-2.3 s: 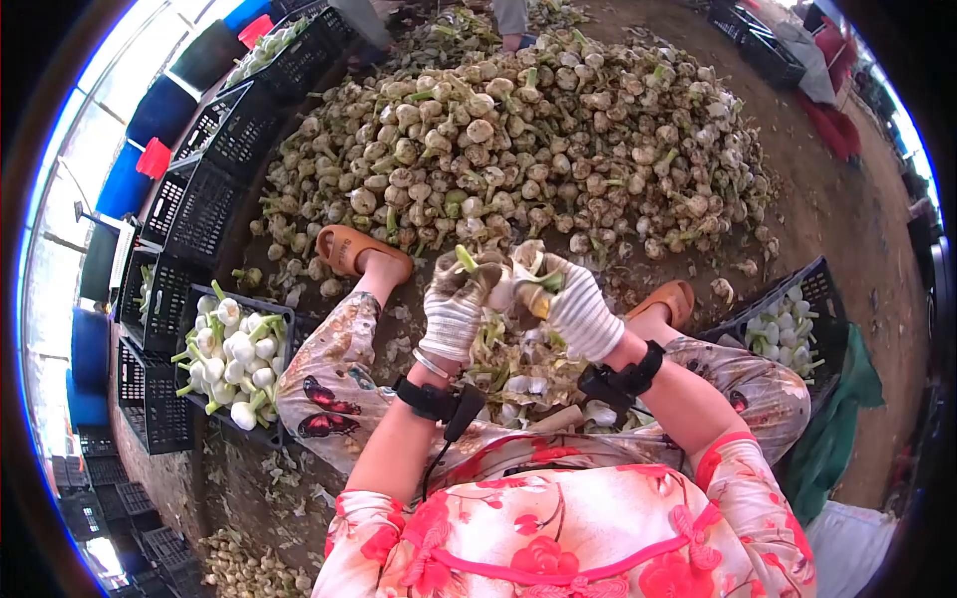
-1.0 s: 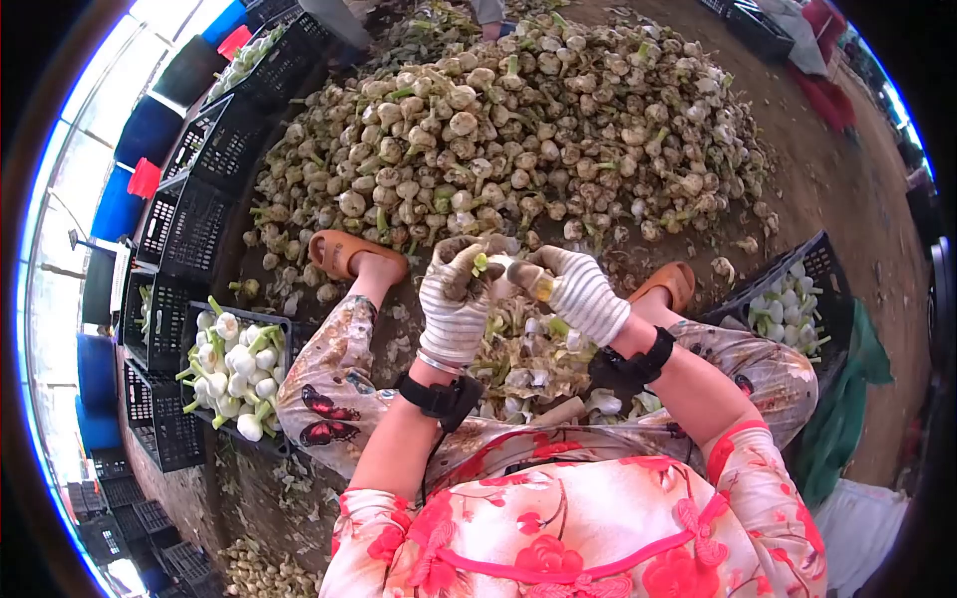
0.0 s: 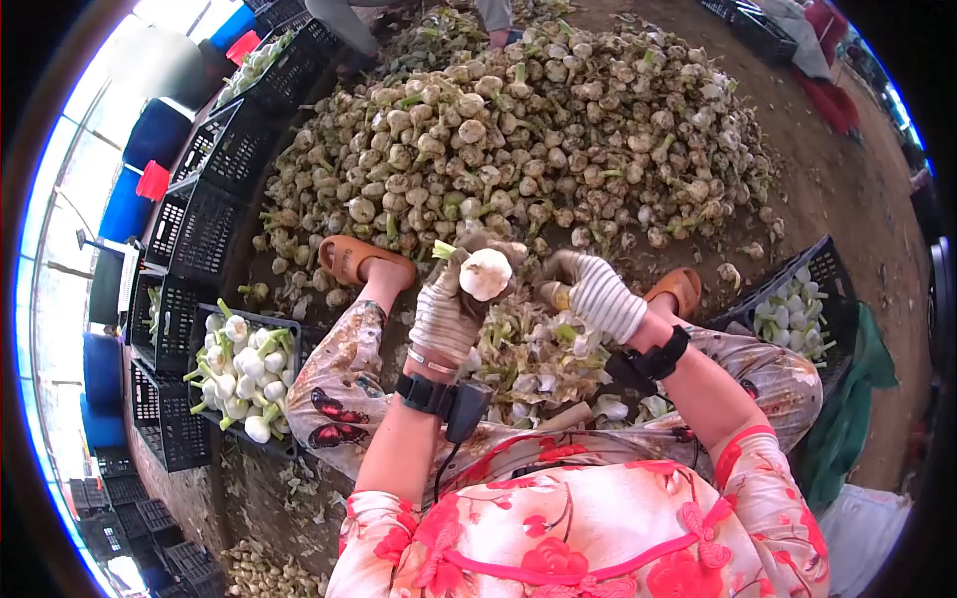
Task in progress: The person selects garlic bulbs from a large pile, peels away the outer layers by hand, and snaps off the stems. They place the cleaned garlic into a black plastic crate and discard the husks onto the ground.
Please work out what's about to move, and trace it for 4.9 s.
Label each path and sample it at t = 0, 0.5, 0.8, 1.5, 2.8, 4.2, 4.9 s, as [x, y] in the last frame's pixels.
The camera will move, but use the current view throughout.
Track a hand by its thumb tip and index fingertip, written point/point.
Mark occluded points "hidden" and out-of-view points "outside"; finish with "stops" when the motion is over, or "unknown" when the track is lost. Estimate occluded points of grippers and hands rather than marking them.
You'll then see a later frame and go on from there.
small yellow-handled knife: [555, 296] [587, 283] hidden hidden hidden hidden hidden
garlic bulb with short stem: [484, 274] [466, 286] [660, 241] hidden hidden hidden hidden
garlic bulb with curved stem: hidden hidden hidden hidden [482, 266] [476, 291] [480, 283]
left hand: [455, 253]/[480, 241] [447, 259]/[463, 259] [677, 208]/[679, 216] [570, 250]/[572, 245] [484, 263]/[483, 245] [493, 301]/[471, 263] [432, 273]/[457, 260]
right hand: [537, 287]/[541, 279] [579, 300]/[582, 297] [635, 268]/[641, 265] [722, 264]/[728, 257] [491, 242]/[480, 257] [483, 287]/[463, 285] [500, 266]/[488, 250]

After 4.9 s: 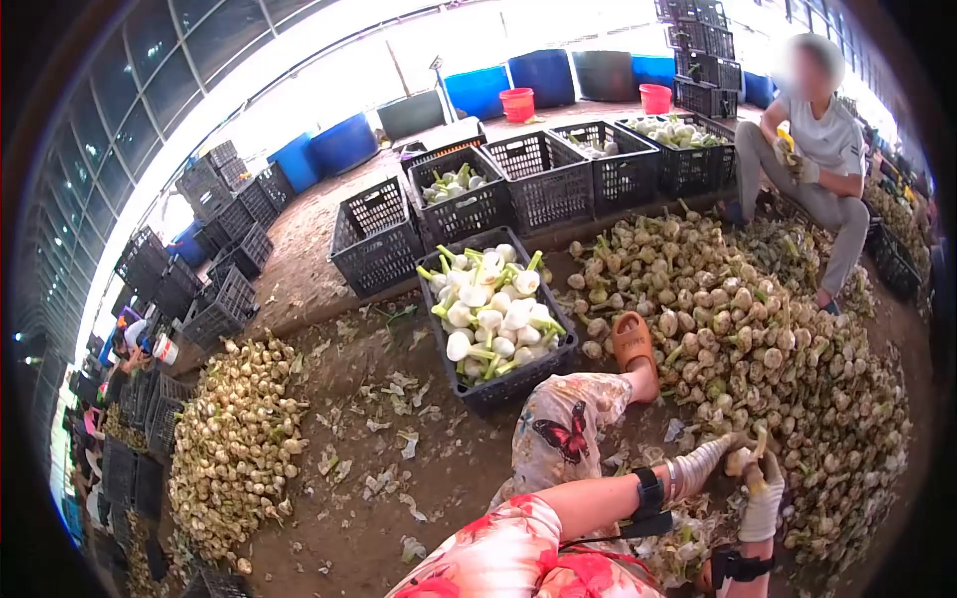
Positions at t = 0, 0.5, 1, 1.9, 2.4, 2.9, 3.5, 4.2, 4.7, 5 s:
small yellow-handled knife: hidden [767, 479] [770, 488] [763, 496] [762, 496] [761, 497] [742, 486] [796, 505] [817, 512] [827, 515]
garlic bulb with curved stem: [742, 462] [749, 446] [750, 453] [746, 465] [746, 483] [746, 470] [728, 448] hidden hidden hidden
garlic bulb with long green stem: hidden hidden hidden hidden hidden hidden hidden hidden [828, 541] [822, 507]
left hand: [738, 433]/[751, 440] [749, 473]/[753, 431] [751, 482]/[752, 442] [745, 473]/[755, 453] [739, 478]/[752, 467] [738, 458]/[743, 446] [727, 422]/[732, 427] [828, 517]/[818, 519] [744, 485]/[738, 484] [775, 497]/[781, 480]
right hand: [755, 464]/[755, 449] [768, 462]/[763, 452] [766, 471]/[764, 464] [761, 478]/[763, 462] [775, 460]/[778, 448] [767, 478]/[768, 471] [741, 474]/[747, 459] [774, 528]/[778, 529] [821, 542]/[826, 547] [832, 506]/[825, 504]

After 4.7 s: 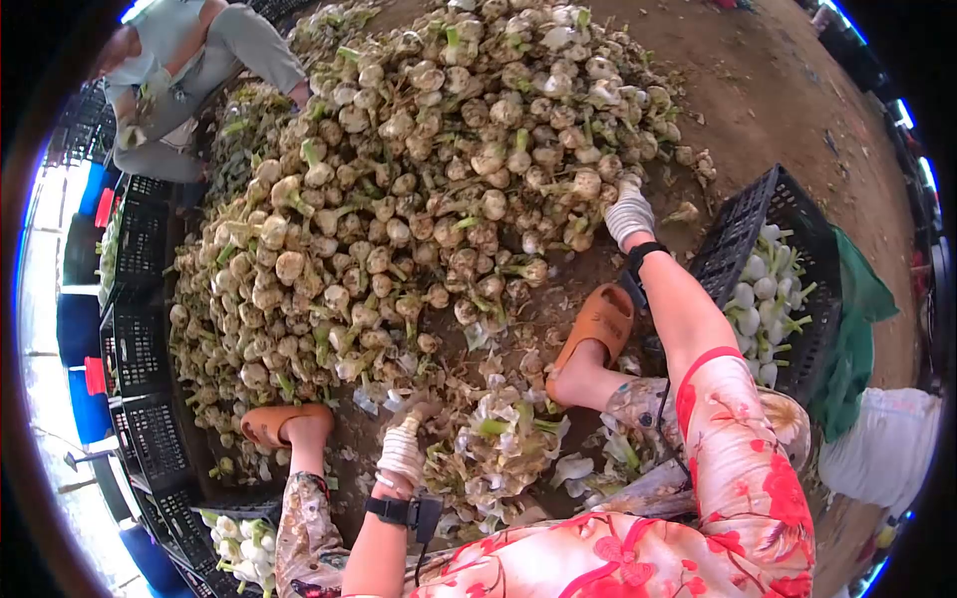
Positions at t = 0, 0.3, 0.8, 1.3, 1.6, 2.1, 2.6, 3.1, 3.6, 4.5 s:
small yellow-handled knife: [533, 267] [560, 218] [341, 526] [362, 514] [371, 515] [385, 517] [372, 536] [387, 522] [398, 511] hidden
garlic bulb with long green stem: [616, 185] [538, 227] [335, 545] [336, 529] [332, 520] [322, 538] [337, 560] [306, 556] [328, 515] hidden
left hand: [423, 406]/[427, 395] [442, 407]/[424, 371] [316, 557]/[301, 526] [333, 559]/[308, 510] [295, 558]/[320, 532] [337, 583]/[281, 550] [315, 576]/[312, 531] [268, 556]/[281, 536] [294, 513]/[305, 504] outside
right hand: [611, 202]/[625, 189] [547, 209]/[538, 215] [321, 527]/[328, 517] [345, 509]/[343, 509] [349, 493]/[341, 476] [364, 521]/[348, 491] [349, 532]/[334, 521] [453, 455]/[452, 432] [384, 516]/[380, 503] [461, 425]/[467, 401]

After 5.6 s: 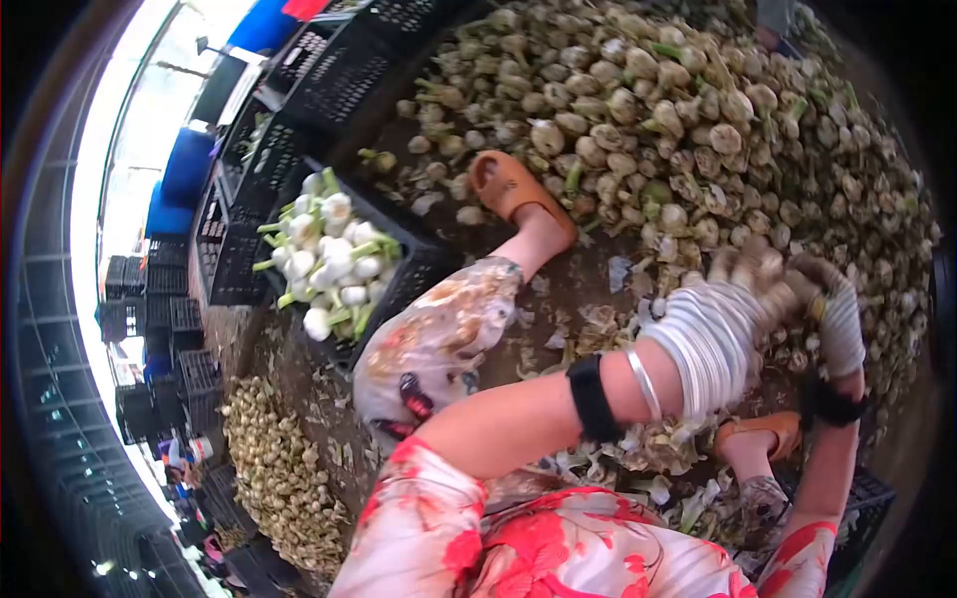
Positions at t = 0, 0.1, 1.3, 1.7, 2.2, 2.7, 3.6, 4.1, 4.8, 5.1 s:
small yellow-handled knife: hidden [807, 350] [710, 490] [709, 498] [677, 475] [646, 452] [651, 476] [673, 418] hidden hidden
garlic bulb with green stem: [788, 293] [754, 317] [674, 439] [655, 448] [594, 374] [614, 356] [642, 432] [559, 339] hidden hidden
left hand: [767, 332]/[787, 286] [754, 329]/[752, 269] [662, 453]/[673, 391] [647, 431]/[673, 394] [533, 345]/[597, 339] [573, 319]/[605, 325] [639, 403]/[641, 395] [519, 336]/[551, 331] [592, 217]/[594, 228] [697, 304]/[696, 283]
right hand: [803, 275]/[799, 259] [797, 323]/[781, 294] [714, 474]/[717, 444] [703, 486]/[696, 455] [683, 480]/[679, 461] [636, 449]/[658, 422] [663, 456]/[669, 444] [660, 414]/[669, 409] [732, 380]/[739, 377] [818, 295]/[829, 288]

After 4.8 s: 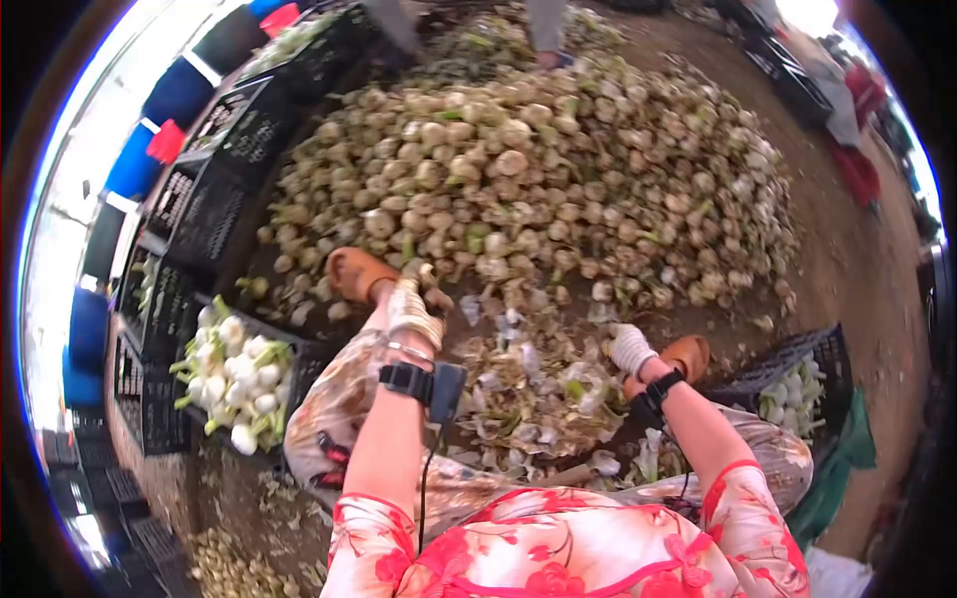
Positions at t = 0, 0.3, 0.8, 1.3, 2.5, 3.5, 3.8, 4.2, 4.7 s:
small yellow-handled knife: hidden hidden hidden [590, 348] [609, 383] [590, 399] [580, 392] [568, 385] [544, 390]
large garlic bulb with green stem: hidden [652, 231] [610, 259] [563, 362] [528, 359] [535, 387] [500, 357] [495, 355] [514, 360]
left hand: [412, 263]/[416, 270] [529, 294]/[525, 280] [589, 297]/[571, 261] [529, 339]/[557, 318] [531, 388]/[514, 328] [513, 399]/[531, 355] [464, 352]/[485, 325] [454, 340]/[470, 312] [486, 360]/[489, 327]
right hand: [598, 338]/[605, 333] [645, 236]/[654, 225] [642, 255]/[641, 247] [579, 337]/[570, 331] [595, 354]/[589, 350] [568, 388]/[568, 383] [580, 348]/[585, 336] [548, 371]/[543, 360] [531, 378]/[532, 368]

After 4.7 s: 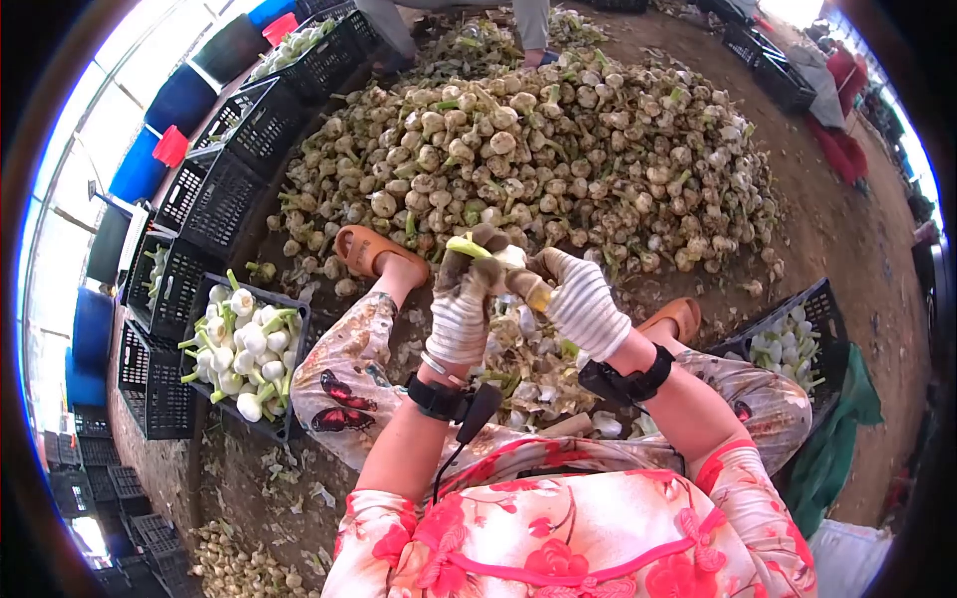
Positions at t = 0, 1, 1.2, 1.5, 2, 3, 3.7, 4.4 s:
small yellow-handled knife: [534, 293] [543, 294] [549, 311] [546, 292] [555, 313] [623, 213] [591, 276] [573, 285]
large garlic bulb with green stem: [505, 263] [489, 270] [466, 260] [464, 288] hidden hidden hidden hidden
garlic bulb with thick stem: hidden hidden hidden hidden hidden [592, 205] [548, 276] [518, 267]
left hand: [481, 260]/[483, 237] [453, 251]/[469, 235] [436, 243]/[455, 231] [427, 275]/[451, 267] [215, 254]/[238, 245] [586, 229]/[570, 198] [523, 260]/[553, 242] [533, 276]/[505, 236]
right hand: [521, 278]/[522, 276] [527, 293]/[528, 296] [534, 309]/[539, 308] [525, 289]/[533, 298] [547, 311]/[554, 311] [612, 196]/[607, 195] [574, 263]/[562, 263] [560, 264]/[549, 253]

